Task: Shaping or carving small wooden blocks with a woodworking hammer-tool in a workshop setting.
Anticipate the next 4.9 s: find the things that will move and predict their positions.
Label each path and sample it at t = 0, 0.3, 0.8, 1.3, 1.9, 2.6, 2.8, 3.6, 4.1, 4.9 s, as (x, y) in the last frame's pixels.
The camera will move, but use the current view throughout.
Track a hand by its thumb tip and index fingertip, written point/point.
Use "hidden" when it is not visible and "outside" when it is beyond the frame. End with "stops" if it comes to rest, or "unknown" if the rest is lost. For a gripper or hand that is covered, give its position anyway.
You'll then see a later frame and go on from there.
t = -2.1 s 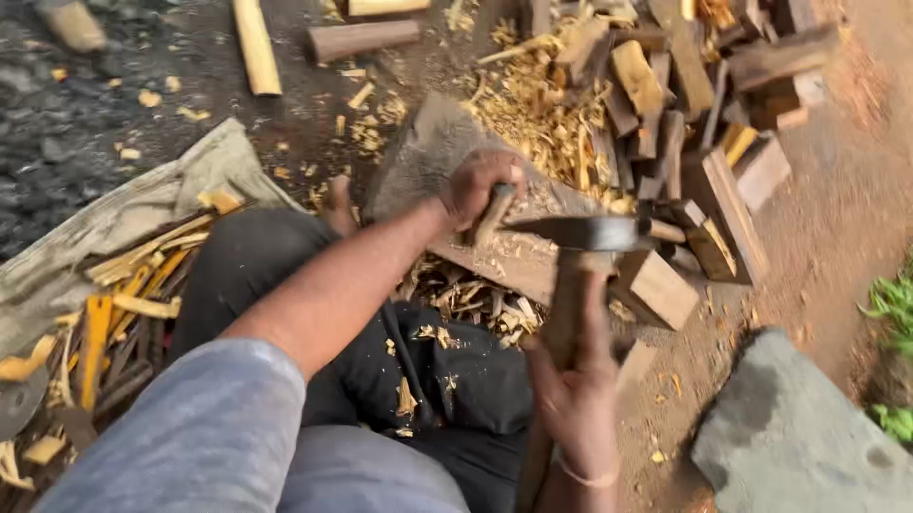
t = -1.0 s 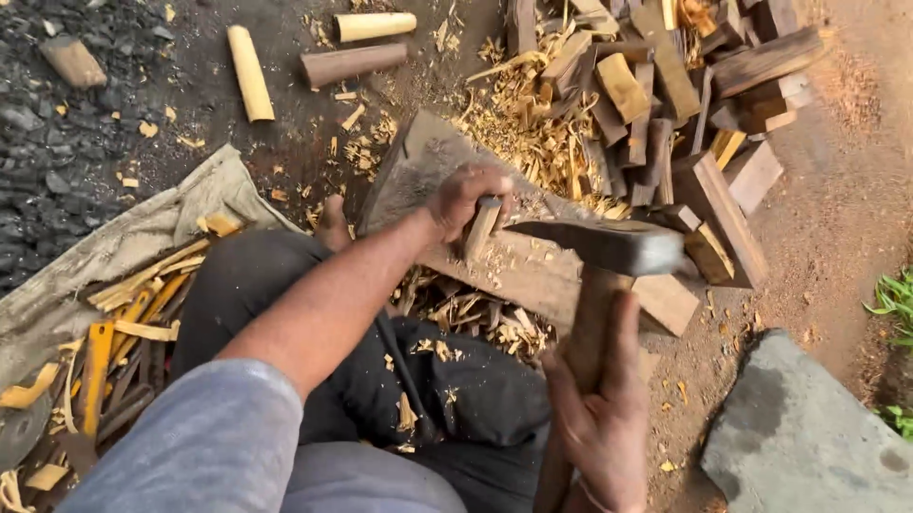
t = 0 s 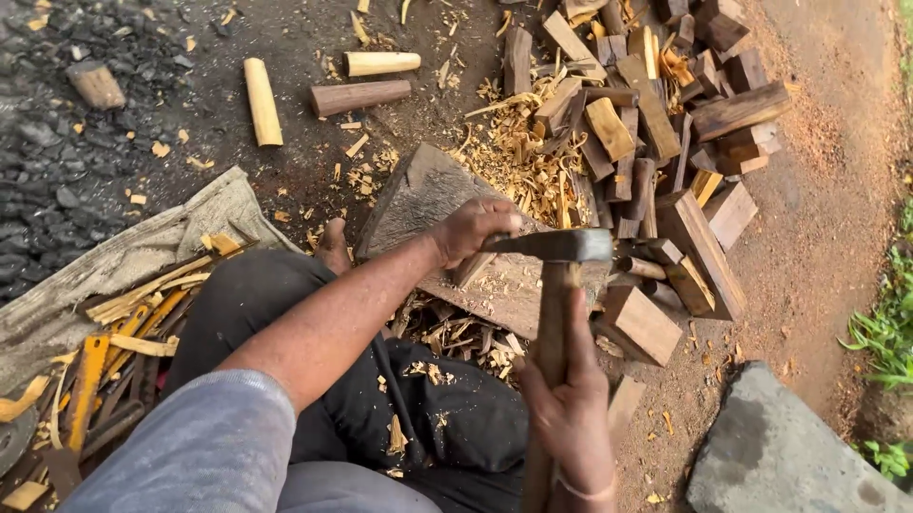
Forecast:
steel-headed adze with wooden handle: (558, 292) (642, 310) (626, 309) (573, 299) (502, 299) (595, 305) (517, 292) (512, 313) (587, 291) (688, 314)
short brown wooden handle with dark end: (478, 259) (480, 254) (477, 256) (476, 250) (480, 238) (475, 244) (472, 243) (478, 240) (477, 250) (479, 250)
left hand: (515, 222)/(510, 236) (518, 219)/(510, 234) (517, 221)/(508, 236) (518, 212)/(508, 227) (511, 196)/(501, 214) (515, 209)/(506, 215) (510, 210)/(501, 216) (502, 177)/(509, 213) (513, 214)/(504, 230) (514, 214)/(503, 228)
right hand: (546, 373)/(621, 302) (579, 382)/(674, 324) (570, 384)/(641, 327) (536, 366)/(606, 302) (485, 360)/(524, 287) (541, 374)/(608, 311) (507, 359)/(543, 285) (490, 372)/(536, 304) (563, 366)/(652, 302) (591, 379)/(707, 322)

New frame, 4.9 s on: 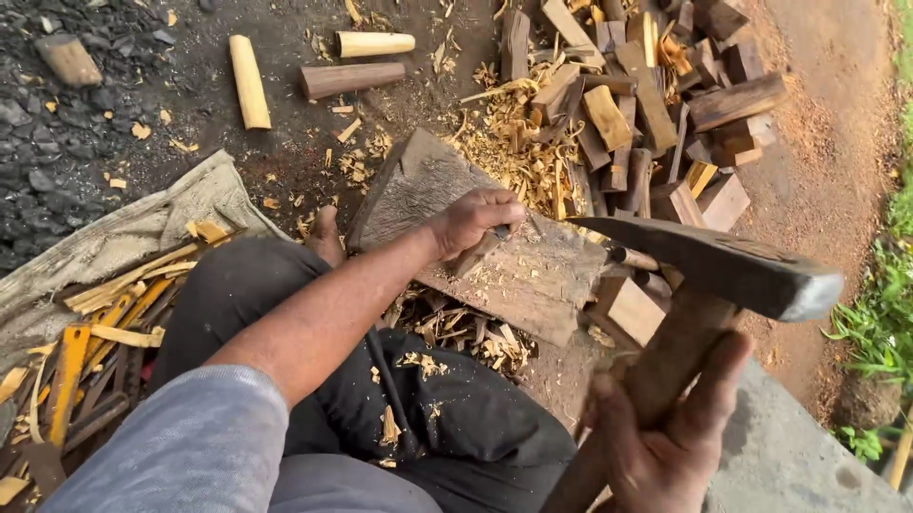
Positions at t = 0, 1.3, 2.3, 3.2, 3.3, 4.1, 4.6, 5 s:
steel-headed adze with wooden handle: (696, 325) (553, 298) (560, 298) (588, 300) (529, 292) (613, 312) (570, 309) (594, 315)
left hand: (517, 214)/(505, 228) (518, 193)/(509, 207) (516, 195)/(493, 205) (509, 209)/(499, 225) (506, 203)/(500, 217) (513, 207)/(503, 223) (510, 198)/(498, 219) (507, 194)/(498, 213)
right hand: (597, 386)/(715, 334) (511, 367)/(563, 299) (520, 360)/(584, 295) (544, 366)/(624, 307) (507, 361)/(559, 289) (563, 386)/(665, 325) (527, 370)/(598, 310) (539, 377)/(625, 316)

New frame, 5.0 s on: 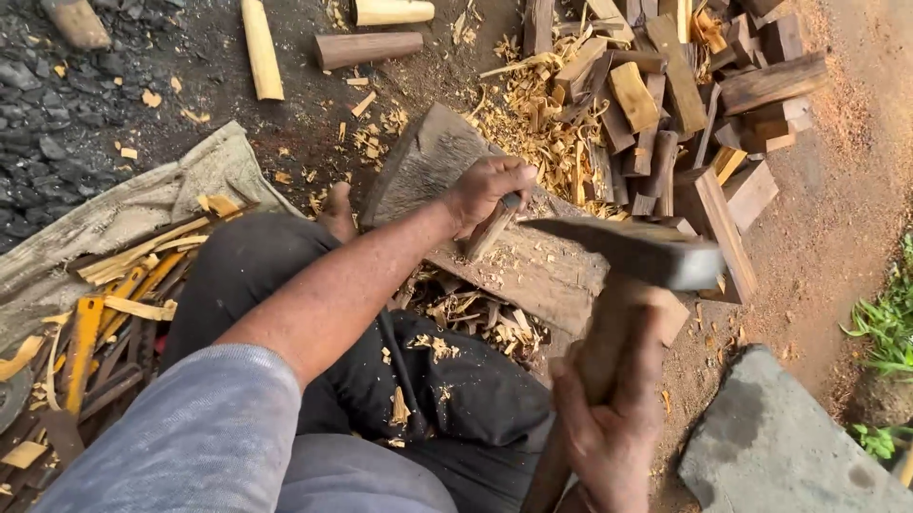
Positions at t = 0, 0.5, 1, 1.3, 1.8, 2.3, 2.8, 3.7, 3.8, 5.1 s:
steel-headed adze with wooden handle: (622, 305) (600, 305) (530, 296) (685, 316) (680, 309) (644, 298) (603, 296) (623, 307) (525, 284) (582, 300)
left hand: (533, 177)/(523, 197) (528, 167)/(517, 189) (526, 165)/(518, 202) (527, 171)/(518, 208) (527, 168)/(516, 210) (522, 169)/(514, 208) (528, 171)/(519, 208) (522, 156)/(514, 196) (518, 157)/(513, 195) (532, 165)/(511, 177)
right hand: (562, 365)/(655, 307) (548, 359)/(630, 300) (501, 358)/(551, 293) (604, 381)/(730, 334) (600, 376)/(713, 328) (587, 369)/(708, 315) (548, 361)/(622, 304) (557, 374)/(638, 314) (508, 351)/(561, 282) (532, 361)/(598, 303)

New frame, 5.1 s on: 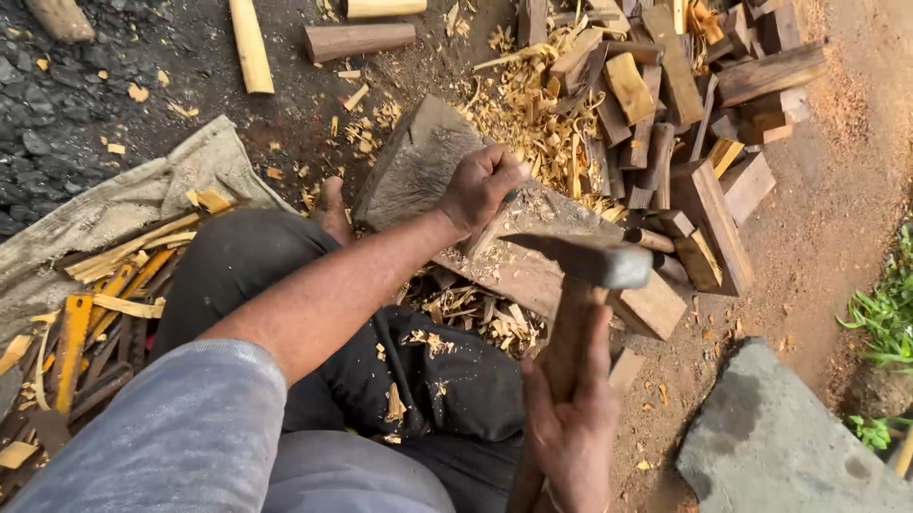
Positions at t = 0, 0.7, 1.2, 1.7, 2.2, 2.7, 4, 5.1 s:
steel-headed adze with wooden handle: (578, 305) (595, 301) (607, 297) (601, 297) (647, 300) (659, 311) (514, 298) (576, 291)
left hand: (526, 171)/(506, 183) (534, 191)/(523, 212) (535, 189)/(521, 208) (526, 177)/(519, 198) (528, 177)/(519, 205) (528, 182)/(519, 206) (518, 171)/(513, 196) (527, 187)/(505, 194)
right hand: (529, 366)/(594, 308) (540, 372)/(607, 304) (535, 374)/(603, 309) (550, 376)/(624, 308) (569, 373)/(662, 309) (570, 373)/(668, 310) (488, 359)/(529, 290) (533, 357)/(591, 292)

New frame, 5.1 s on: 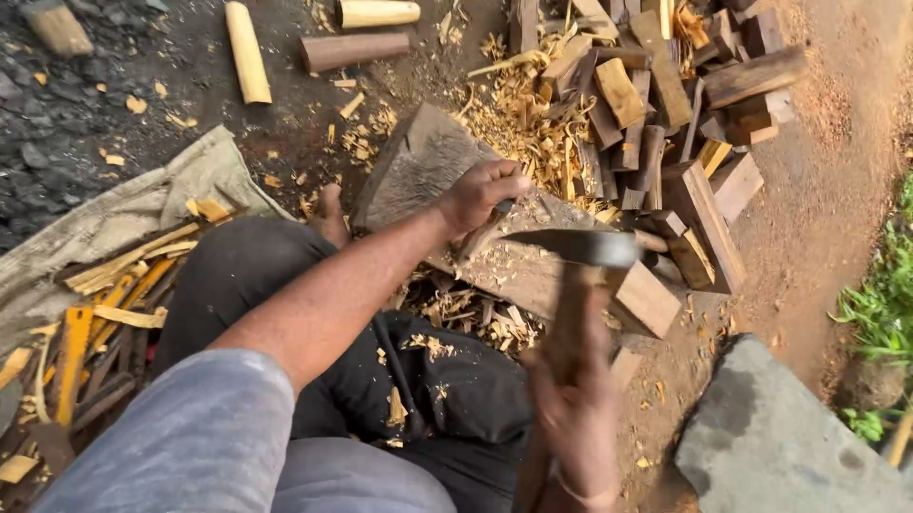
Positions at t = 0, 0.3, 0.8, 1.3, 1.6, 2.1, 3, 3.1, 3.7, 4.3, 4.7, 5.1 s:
steel-headed adze with wooden handle: (576, 291) (511, 292) (514, 300) (558, 292) (605, 291) (607, 290) (625, 305) (542, 284) (524, 295) (543, 306) (543, 315) (540, 315)
short brown wooden handle with dark end: (485, 228) (485, 227) (488, 232) (486, 232) (484, 235) (482, 237) (482, 234) (481, 232) (484, 228) (487, 227) (530, 171) (502, 215)
left hand: (528, 186)/(505, 193) (526, 184)/(509, 197) (524, 186)/(511, 193) (523, 188)/(517, 207) (527, 195)/(518, 217) (531, 203)/(514, 221) (529, 188)/(516, 208) (527, 188)/(512, 209) (525, 181)/(508, 194) (521, 197)/(498, 191) (525, 185)/(546, 174) (520, 188)/(522, 209)
right hand: (533, 356)/(592, 292) (486, 352)/(527, 282) (488, 354)/(531, 288) (515, 357)/(567, 288) (570, 366)/(654, 310) (557, 348)/(636, 286) (560, 365)/(653, 311) (518, 348)/(558, 290) (482, 351)/(531, 283) (507, 361)/(559, 303) (507, 366)/(563, 310) (507, 366)/(561, 312)

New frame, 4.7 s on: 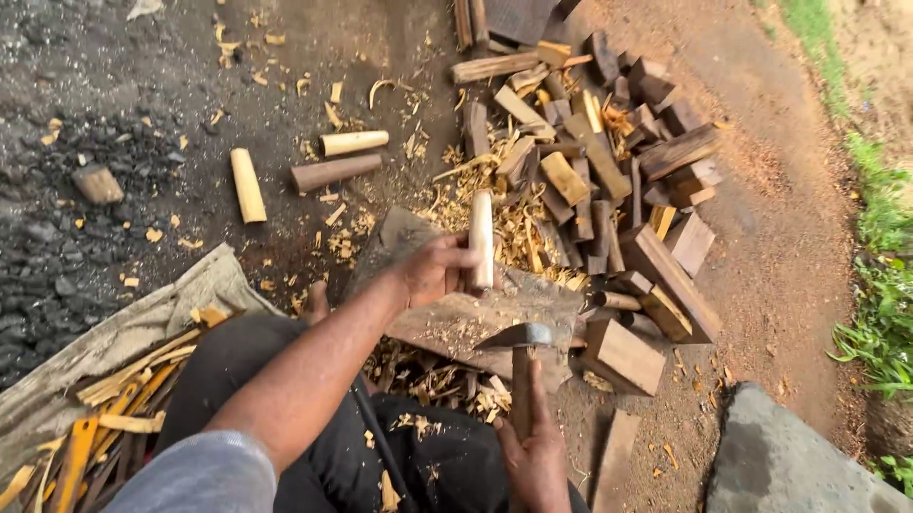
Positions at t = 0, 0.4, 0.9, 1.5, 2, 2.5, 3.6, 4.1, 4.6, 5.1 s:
steel-headed adze with wooden handle: (522, 368) (521, 369) (516, 352) (522, 339) (518, 331) (516, 329) (564, 343) (569, 339) (541, 329) (528, 338)
short brown wooden handle with dark end: (482, 242) (468, 283) (455, 294) (454, 285) (451, 288) (452, 289) (448, 292) (444, 296) stops
left hand: (479, 255)/(498, 243) (478, 258)/(487, 276) (477, 256)/(472, 271) (474, 241)/(471, 262) (472, 243)/(466, 254) (479, 249)/(467, 267) (476, 252)/(469, 273) stops
right hand: (497, 423)/(539, 360) (499, 425)/(539, 363) (499, 419)/(533, 348) (495, 419)/(528, 350) (503, 407)/(527, 335) (487, 397)/(515, 328) (527, 410)/(590, 341) (510, 403)/(551, 330) (512, 394)/(569, 321) (500, 406)/(529, 335)

